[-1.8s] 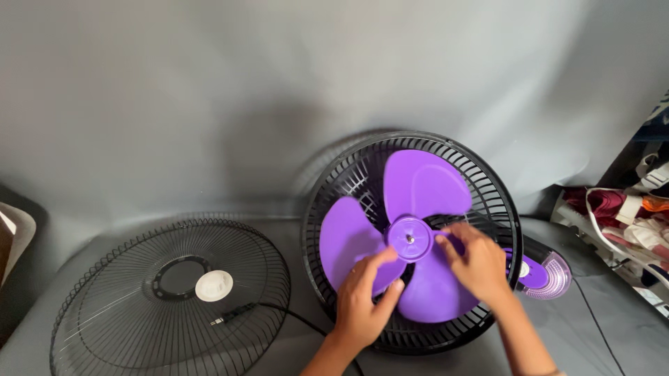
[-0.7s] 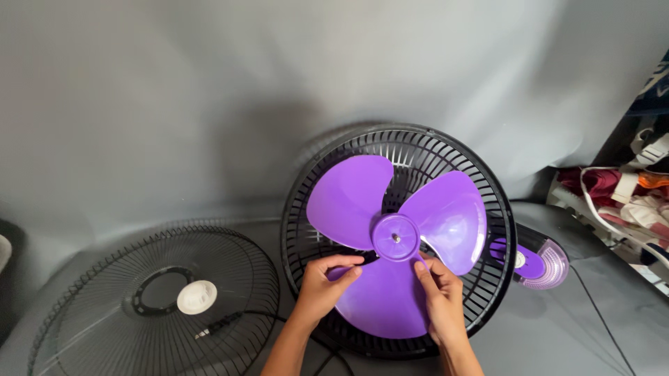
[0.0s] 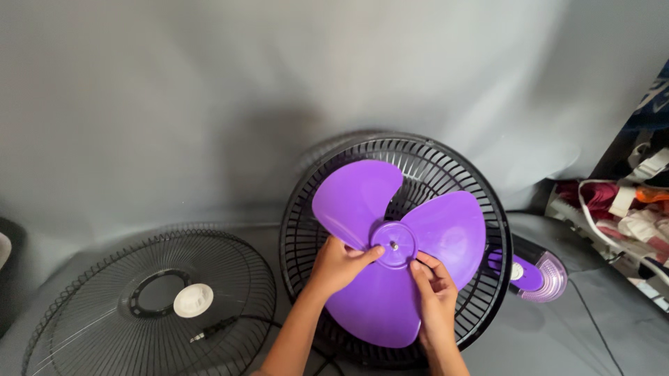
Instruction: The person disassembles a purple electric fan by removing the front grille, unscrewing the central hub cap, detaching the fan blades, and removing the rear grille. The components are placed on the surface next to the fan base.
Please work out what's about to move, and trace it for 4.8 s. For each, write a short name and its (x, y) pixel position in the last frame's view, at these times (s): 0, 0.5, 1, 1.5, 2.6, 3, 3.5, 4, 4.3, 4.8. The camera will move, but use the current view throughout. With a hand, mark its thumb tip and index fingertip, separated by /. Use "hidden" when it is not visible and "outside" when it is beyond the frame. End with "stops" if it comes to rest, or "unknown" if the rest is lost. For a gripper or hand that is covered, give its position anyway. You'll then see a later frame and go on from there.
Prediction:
left hand: (381, 251)/(372, 240) (390, 254)/(373, 240) (390, 262)/(371, 228) (388, 264)/(370, 232) (359, 227)/(366, 205) (361, 226)/(364, 196) (395, 278)/(373, 226) (385, 285)/(378, 221) (379, 259)/(337, 183) (371, 263)/(388, 228)
right hand: (416, 267)/(414, 258) (413, 240)/(421, 215) (396, 260)/(395, 224) (394, 260)/(395, 227) (423, 267)/(429, 249) (383, 307)/(386, 299) (354, 308)/(343, 298) (433, 251)/(437, 246) (392, 300)/(392, 296) (439, 256)/(439, 228)

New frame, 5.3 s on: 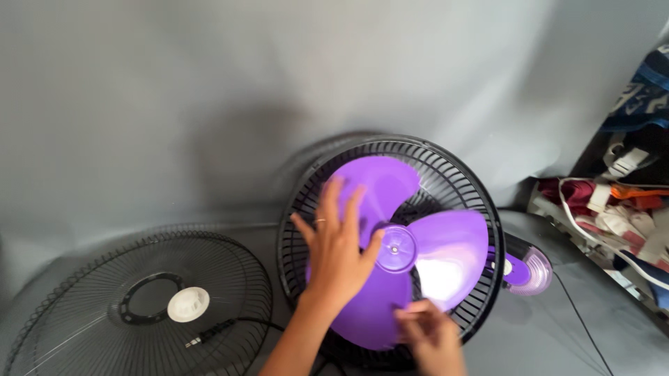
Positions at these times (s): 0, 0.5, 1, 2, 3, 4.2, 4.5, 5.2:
purple three-blade fan propeller: (395, 249) (393, 245) (393, 250) (390, 252) (397, 249) (402, 249) (434, 254) (231, 237)
left hand: (380, 233)/(357, 188) (377, 243)/(380, 219) (372, 245)/(394, 219) (396, 283)/(394, 228) (402, 284)/(405, 216) (402, 277)/(417, 233) (421, 280)/(456, 239) (246, 249)/(214, 195)
right hand: (402, 314)/(403, 313) (413, 283)/(413, 278) (408, 277)/(405, 292) (437, 297)/(451, 283) (401, 334)/(407, 318) (378, 280)/(387, 263) (379, 276)/(388, 257) (420, 266)/(436, 248)

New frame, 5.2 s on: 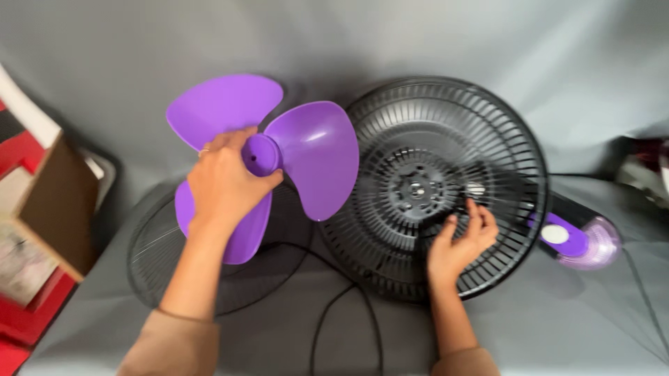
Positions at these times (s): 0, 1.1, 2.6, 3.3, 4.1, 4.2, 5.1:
purple three-blade fan propeller: (258, 156) (230, 210) stops
left hand: (277, 174)/(253, 127) (251, 203)/(221, 189) (365, 192)/(355, 161) (321, 187)/(312, 156) stops
right hand: (452, 218)/(470, 200) (446, 217)/(465, 203) (404, 211)/(417, 169) (403, 203)/(419, 177) (407, 216)/(418, 172) (401, 210)/(428, 175) (416, 215)/(414, 171)

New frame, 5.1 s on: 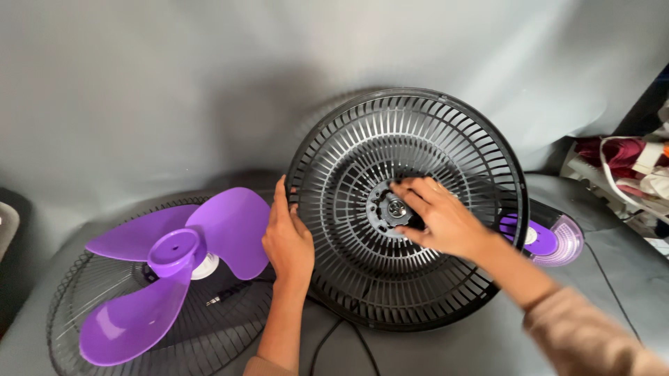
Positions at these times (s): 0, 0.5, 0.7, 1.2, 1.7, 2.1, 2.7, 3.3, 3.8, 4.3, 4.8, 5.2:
right hand: (398, 233)/(393, 186) (386, 227)/(404, 191) (398, 231)/(391, 188) (375, 225)/(407, 194) (379, 224)/(422, 175) (389, 228)/(400, 180) (394, 230)/(411, 184) (394, 226)/(419, 181) (382, 224)/(426, 179) (376, 222)/(421, 179) (377, 222)/(419, 180) (388, 228)/(416, 181)

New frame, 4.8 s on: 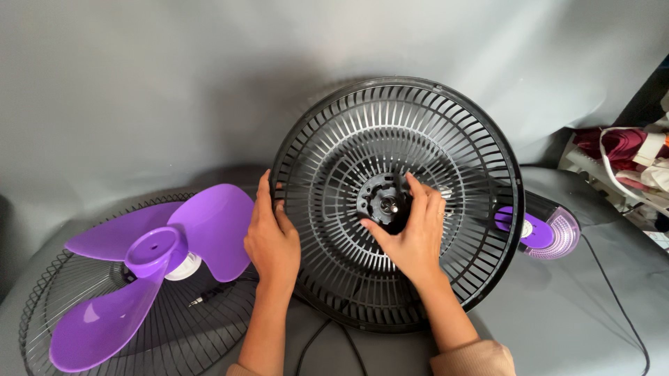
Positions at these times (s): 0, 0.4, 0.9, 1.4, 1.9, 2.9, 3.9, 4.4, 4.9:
black plastic lock nut: (387, 205) (386, 204) (386, 204) (386, 203) (386, 205) (386, 204) (387, 205) (373, 215) (169, 232)
right hand: (368, 220)/(412, 175) (379, 226)/(408, 176) (381, 229)/(399, 174) (379, 222)/(411, 173) (393, 226)/(404, 176) (374, 224)/(408, 177) (373, 223)/(411, 175) (357, 233)/(403, 189) (171, 257)/(159, 192)

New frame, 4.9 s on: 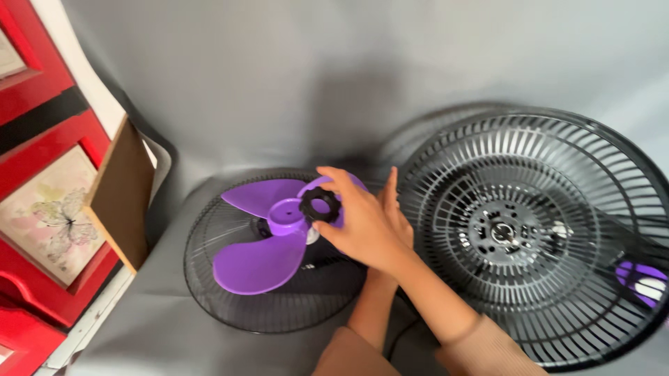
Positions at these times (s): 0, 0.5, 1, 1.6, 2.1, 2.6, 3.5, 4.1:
black plastic rear grille: (523, 234) (519, 232) (525, 242) (519, 217) (521, 229) (527, 227) (511, 249) (509, 253)
black plastic lock nut: (320, 206) (288, 212) stops
left hand: (400, 205)/(386, 170) (395, 212)/(394, 167) (396, 208)/(396, 170) (405, 207)/(398, 177) (403, 210)/(397, 180) (403, 209)/(399, 185) (404, 209)/(430, 220) (447, 221)/(474, 232)
right hand: (316, 226)/(323, 171) (279, 226)/(284, 170) (636, 336)/outside (606, 274)/(578, 260) (638, 299)/(608, 283) (644, 311)/(617, 280) (646, 320)/(603, 285) (654, 333)/(616, 295)

